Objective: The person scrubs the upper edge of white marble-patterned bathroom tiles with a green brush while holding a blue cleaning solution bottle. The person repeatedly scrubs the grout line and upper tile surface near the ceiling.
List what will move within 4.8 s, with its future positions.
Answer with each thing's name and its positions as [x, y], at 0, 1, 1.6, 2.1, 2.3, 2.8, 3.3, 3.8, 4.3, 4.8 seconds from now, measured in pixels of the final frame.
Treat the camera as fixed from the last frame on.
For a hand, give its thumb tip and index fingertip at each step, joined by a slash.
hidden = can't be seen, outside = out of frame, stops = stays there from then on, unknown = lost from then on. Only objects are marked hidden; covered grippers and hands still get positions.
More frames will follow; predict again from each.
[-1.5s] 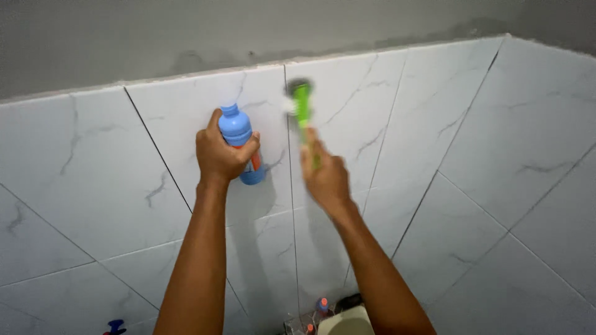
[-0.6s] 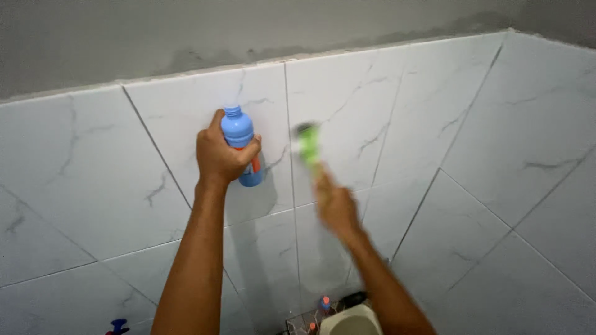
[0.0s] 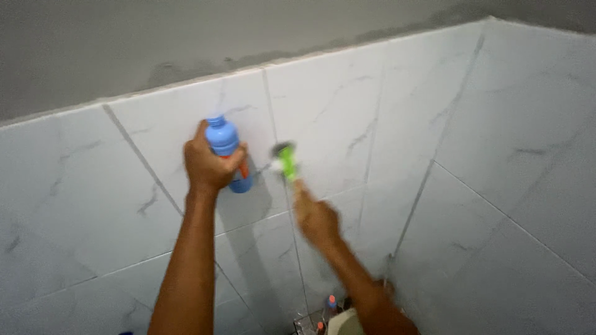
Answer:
green scrub brush: [292, 175] [279, 158] [300, 220] [290, 87] [302, 196] [290, 86] [304, 223] [296, 175] [291, 152] [302, 168]
blue cleaner bottle with orange label: [229, 154] [221, 174] [217, 168] [225, 169] [226, 168] [225, 168] [220, 168] [302, 214] [307, 195] [353, 167]
left hand: [244, 146]/[221, 131] [235, 166]/[213, 151] [231, 160]/[210, 148] [239, 163]/[218, 151] [241, 163]/[219, 153] [238, 165]/[217, 153] [233, 158]/[215, 153] [310, 201]/[304, 199] [319, 184]/[312, 185] [308, 178]/[311, 168]
right hand: [299, 205]/[299, 184] [282, 187]/[286, 169] [299, 241]/[304, 222] [296, 120]/[295, 95] [308, 222]/[308, 200] [295, 117]/[294, 91] [310, 246]/[311, 224] [309, 209]/[300, 180] [308, 212]/[310, 188] [342, 182]/[355, 160]

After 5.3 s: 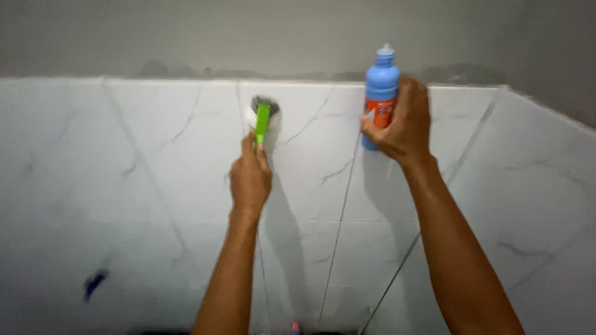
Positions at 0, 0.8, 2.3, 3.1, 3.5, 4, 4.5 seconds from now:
green scrub brush: [260, 135] [256, 138] [264, 128] [260, 83] [269, 184] [266, 141] [272, 78]
blue cleaner bottle with orange label: [379, 100] [373, 89] [377, 99] [373, 97] stops
left hand: [259, 151]/[253, 136] [257, 168]/[249, 135] [267, 160]/[262, 133] [268, 117]/[258, 85] [276, 206]/[270, 185] [272, 171]/[266, 138] [274, 112]/[270, 78]
right hand: [365, 121]/[393, 87] [359, 98]/[390, 80] [364, 108]/[397, 82] [361, 104]/[396, 88] stops

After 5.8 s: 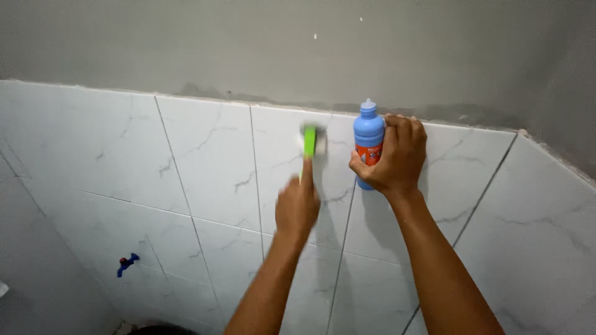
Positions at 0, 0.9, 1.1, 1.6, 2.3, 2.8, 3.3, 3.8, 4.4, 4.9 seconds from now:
green scrub brush: [308, 156] [334, 142] [325, 218] [346, 154] [347, 148] [322, 183] [311, 227] [306, 186] [291, 139] [278, 154]
blue cleaner bottle with orange label: [369, 146] [375, 146] [377, 142] [379, 142] [382, 147] [380, 147] [378, 147] stops
left hand: [311, 187]/[308, 158] [335, 180]/[331, 146] [325, 249]/[322, 219] [348, 188]/[343, 156] [348, 182]/[344, 150] [327, 209]/[322, 186] [314, 256]/[311, 228] [311, 219]/[303, 185] [292, 174]/[290, 141] [282, 184]/[277, 151]
right hand: [354, 152]/[382, 130] [360, 152]/[385, 130] [363, 153]/[389, 125] [368, 150]/[390, 131] [370, 155]/[393, 135] [367, 154]/[391, 135] [366, 155]/[391, 130] [365, 154]/[390, 131] [367, 153]/[391, 133] [362, 156]/[394, 128]

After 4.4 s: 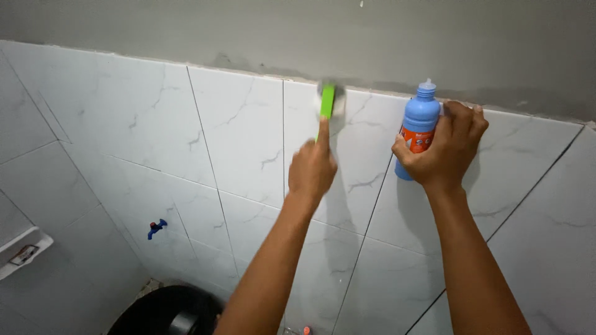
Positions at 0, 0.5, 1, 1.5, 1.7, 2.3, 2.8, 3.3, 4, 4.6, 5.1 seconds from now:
green scrub brush: [325, 116] [309, 132] [298, 189] [289, 134] [285, 193] [287, 153] [293, 95] [286, 222] [285, 227] [288, 239] [310, 154]
left hand: [323, 154]/[323, 119] [311, 163]/[308, 128] [297, 217]/[297, 189] [293, 162]/[287, 134] [287, 220]/[283, 193] [286, 183]/[285, 155] [293, 130]/[291, 94] [285, 247]/[282, 223] [282, 250]/[284, 226] [289, 259]/[287, 238] [300, 191]/[307, 156]

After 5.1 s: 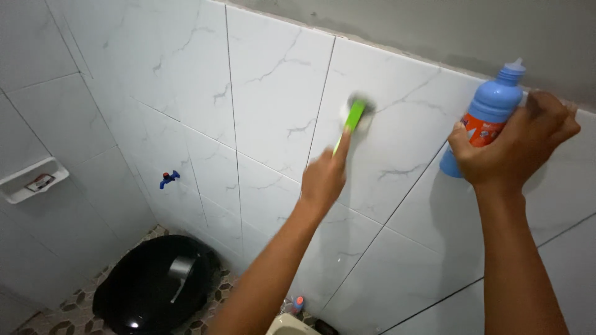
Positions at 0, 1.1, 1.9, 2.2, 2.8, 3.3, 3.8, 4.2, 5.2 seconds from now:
green scrub brush: [350, 128] [352, 207] [361, 188] [389, 155] [423, 129] [409, 177] [376, 254] [445, 137] [402, 183]
blue cleaner bottle with orange label: [482, 122] [489, 120] [487, 121] [489, 121] [493, 121] [504, 123] stops
left hand: [330, 166]/[346, 129] [341, 233]/[351, 205] [349, 217]/[361, 187] [373, 192]/[388, 156] [400, 168]/[422, 129] [392, 212]/[408, 177] [363, 284]/[373, 253] [423, 178]/[442, 137] [388, 220]/[400, 183]
right hand: [462, 124]/[514, 108] [465, 123]/[513, 121] [470, 124]/[514, 121] [467, 126]/[515, 122] [472, 121]/[524, 115] [484, 126]/[533, 112] [481, 132]/[533, 111] [477, 128]/[535, 113] [482, 124]/[537, 108]

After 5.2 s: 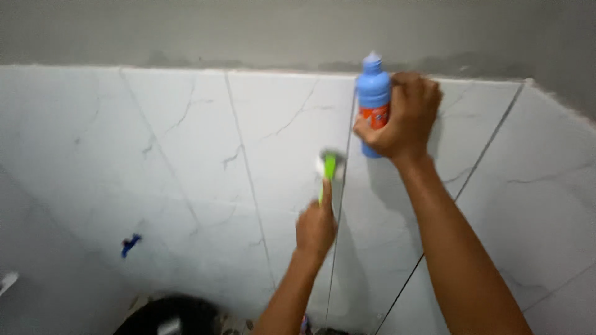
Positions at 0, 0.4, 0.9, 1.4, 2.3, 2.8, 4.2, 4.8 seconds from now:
green scrub brush: [328, 179] [332, 111] [329, 188] [308, 120] [260, 172] [236, 95] [236, 104] [240, 115]
blue cleaner bottle with orange label: [373, 107] [373, 102] [372, 104] [369, 108] [349, 123] [344, 123] [347, 128] [348, 165]
left hand: [327, 215]/[326, 179] [333, 159]/[330, 112] [330, 220]/[326, 187] [307, 164]/[307, 122] [248, 206]/[257, 172] [237, 137]/[232, 96] [238, 141]/[233, 103] [243, 152]/[236, 115]
right hand: [357, 112]/[387, 89] [356, 106]/[387, 94] [359, 110]/[385, 91] [360, 118]/[384, 93] [331, 132]/[364, 99] [326, 132]/[361, 119] [331, 136]/[368, 115] [329, 166]/[364, 156]

